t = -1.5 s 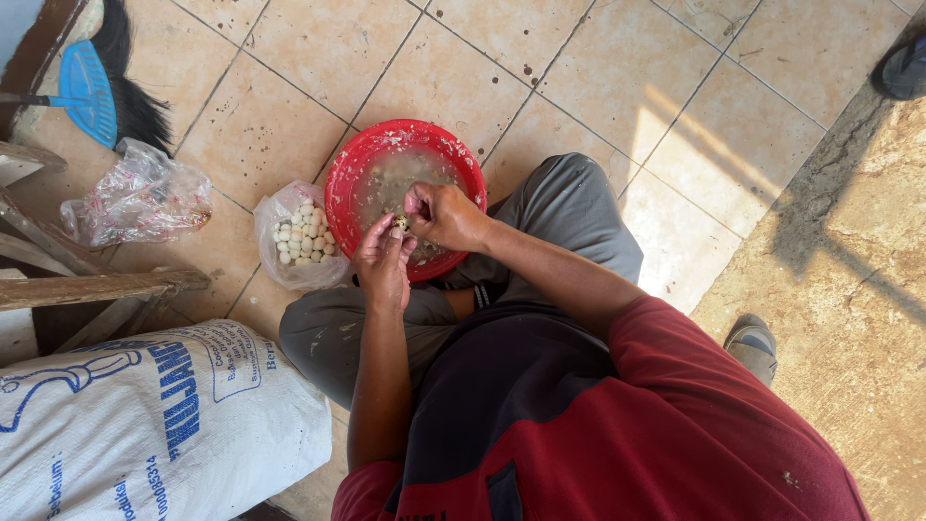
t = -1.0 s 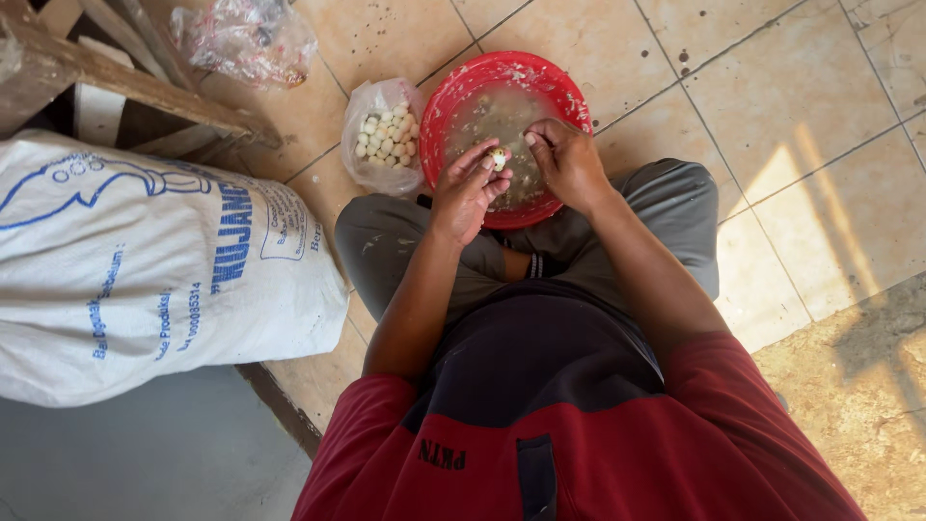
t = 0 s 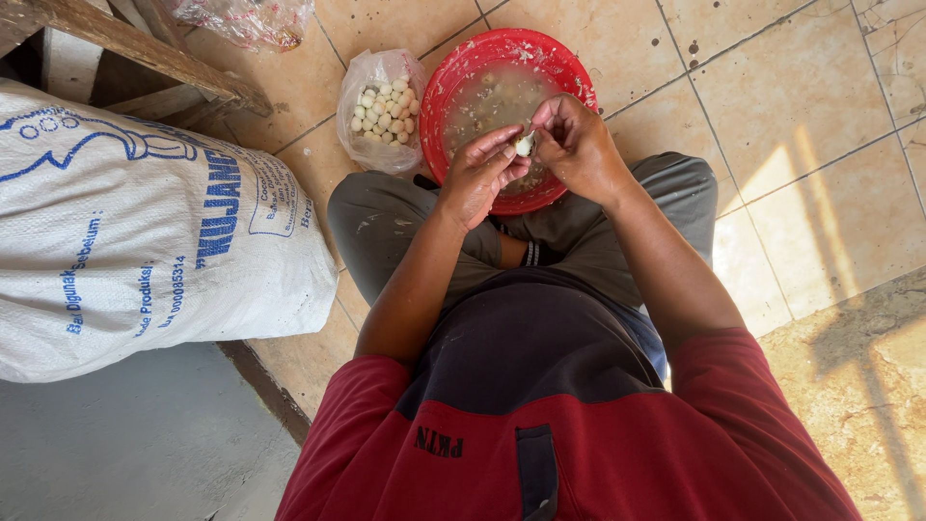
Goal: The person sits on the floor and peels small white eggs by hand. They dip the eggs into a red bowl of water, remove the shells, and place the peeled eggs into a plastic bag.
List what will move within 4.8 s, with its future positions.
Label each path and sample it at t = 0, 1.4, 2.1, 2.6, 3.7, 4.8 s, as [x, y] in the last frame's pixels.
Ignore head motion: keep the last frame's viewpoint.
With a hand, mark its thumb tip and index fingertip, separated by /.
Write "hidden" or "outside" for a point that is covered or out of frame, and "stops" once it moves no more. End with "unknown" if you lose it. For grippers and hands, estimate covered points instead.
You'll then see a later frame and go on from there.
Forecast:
left hand: [510, 149]/[520, 130] [506, 151]/[502, 134] [498, 145]/[503, 123] [502, 149]/[512, 135] [511, 154]/[505, 130] [511, 157]/[514, 148]
right hand: [539, 136]/[537, 125] [534, 139]/[538, 128] [544, 133]/[536, 123] [526, 135]/[519, 133] [529, 143]/[524, 130] [524, 155]/[522, 153]

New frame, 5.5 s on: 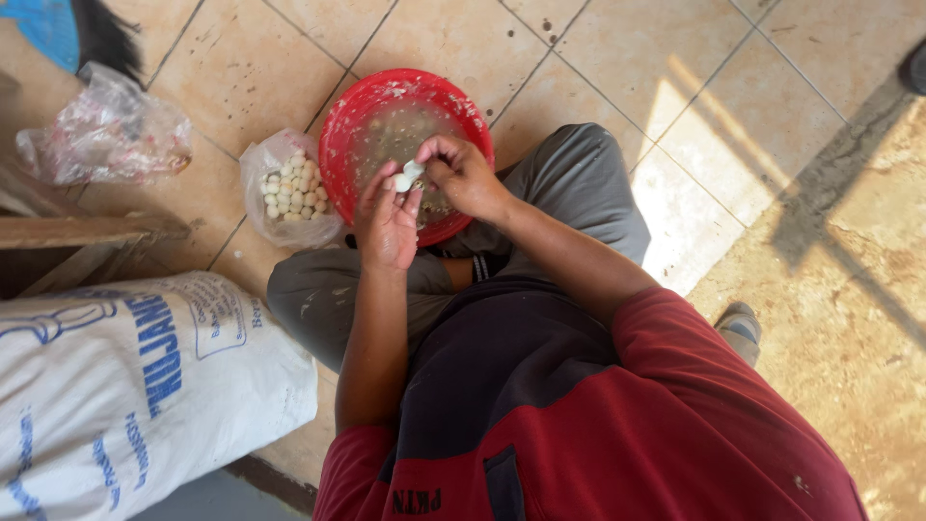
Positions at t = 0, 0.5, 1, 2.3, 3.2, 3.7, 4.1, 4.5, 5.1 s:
small quail egg: [402, 182] [415, 184] [413, 190] [401, 160] hidden hidden hidden hidden hidden
left hand: [389, 182]/[393, 165] [407, 186]/[405, 165] [412, 188]/[408, 163] [404, 161]/[402, 150] [281, 156]/[266, 156] [397, 174]/[387, 156] [373, 132]/[349, 108] [370, 128]/[361, 113] [386, 130]/[382, 116]
right hand: [432, 163]/[424, 162] [450, 131]/[446, 127] [422, 185]/[409, 176] [432, 147]/[422, 130] [416, 224]/[408, 209] [421, 229]/[418, 222] [413, 214]/[402, 199] [432, 238]/[424, 223] [425, 233]/[420, 221]

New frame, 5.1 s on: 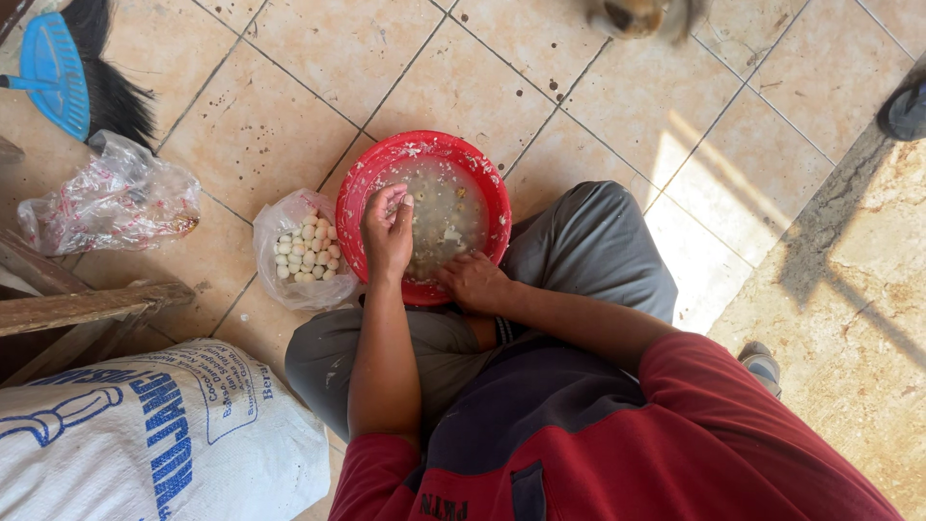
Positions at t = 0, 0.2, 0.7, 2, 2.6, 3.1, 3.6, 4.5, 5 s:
right hand: [448, 292]/[442, 280] [450, 299]/[447, 284] [445, 295]/[440, 283] [466, 226]/[461, 210] [445, 287]/[443, 277] [441, 278]/[432, 264] [440, 296]/[431, 281] [432, 283]/[426, 269] [440, 297]/[431, 285]

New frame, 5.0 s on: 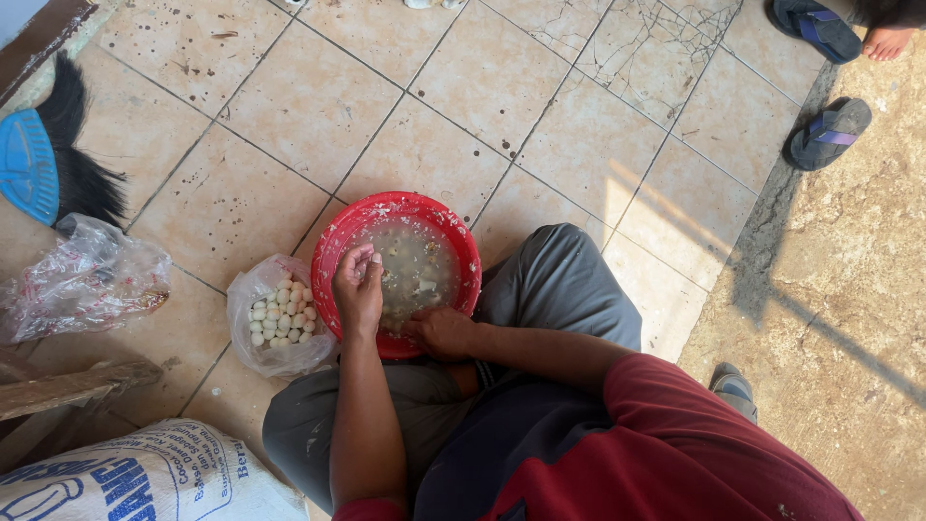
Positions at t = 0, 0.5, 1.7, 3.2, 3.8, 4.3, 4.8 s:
small quail egg: hidden hidden [468, 182] [412, 235] [424, 217] [434, 201] [428, 231]
left hand: [377, 255]/[374, 246] [380, 258]/[375, 249] [378, 265]/[312, 254] [377, 265]/[366, 250] stops
right hand: [418, 347]/[408, 336] [418, 332]/[408, 319] [481, 176]/[480, 157] [417, 241]/[392, 173] [457, 285]/[414, 236] [422, 221]/[417, 210] [422, 348]/[415, 338]

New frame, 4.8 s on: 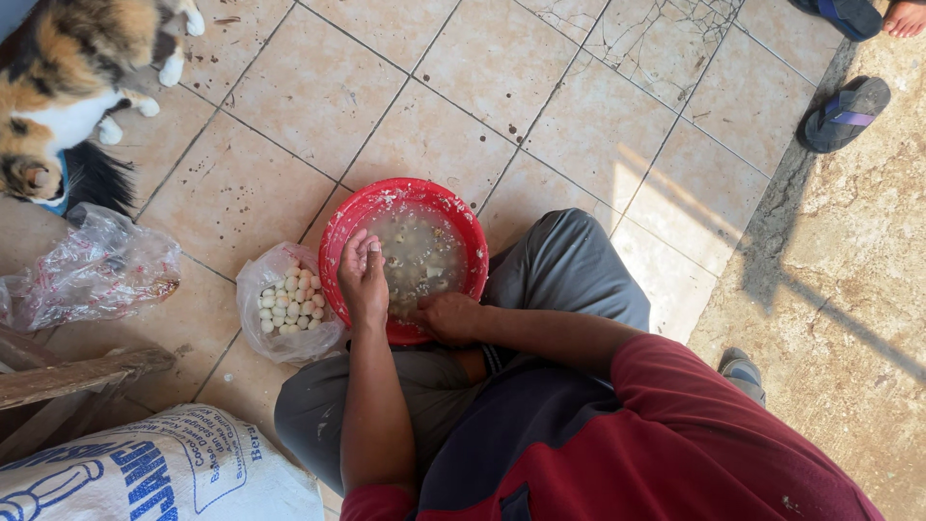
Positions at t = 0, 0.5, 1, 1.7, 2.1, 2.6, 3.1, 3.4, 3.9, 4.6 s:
small quail egg: [429, 215] [424, 240] [420, 262] [399, 245] [400, 246] [397, 247] [402, 247] [401, 248] [402, 250] [405, 240]
left hand: [375, 245]/[366, 231] [375, 245]/[367, 233] [392, 253]/[382, 237] [398, 250]/[395, 237] [405, 253]/[396, 240] [391, 252]/[393, 239] [397, 255]/[396, 241] [396, 254]/[395, 241] [397, 254]/[395, 241] [399, 250]/[400, 228]
right hand: [425, 334]/[419, 324] [423, 333]/[413, 323] [413, 276]/[409, 264] [406, 248]/[399, 242] [409, 247]/[408, 234] [416, 236]/[410, 229] [410, 248]/[404, 237] [409, 248]/[405, 237] [407, 252]/[401, 239] [418, 245]/[413, 236]

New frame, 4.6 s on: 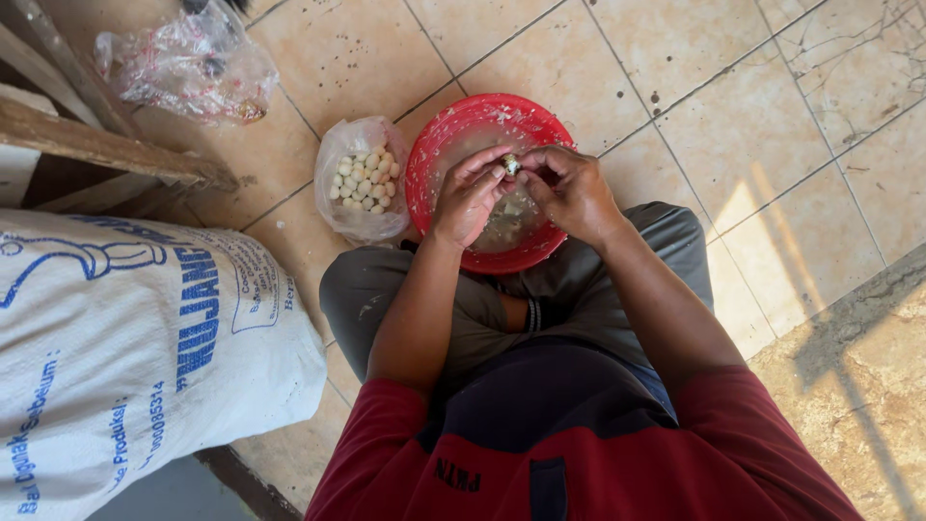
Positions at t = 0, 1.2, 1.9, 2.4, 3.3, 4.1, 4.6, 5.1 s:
left hand: [497, 173]/[507, 151] [505, 172]/[518, 154] [507, 179]/[509, 163] [510, 179]/[512, 162] [509, 179]/[521, 162] [509, 181]/[511, 163] [525, 190]/[519, 172] [510, 177]/[520, 162]
right hand: [527, 175]/[526, 164] [545, 171]/[544, 163] [522, 179]/[522, 158] [524, 177]/[527, 160] [532, 170]/[529, 164] [535, 177]/[534, 167] [537, 170]/[540, 161] [548, 167]/[550, 159]

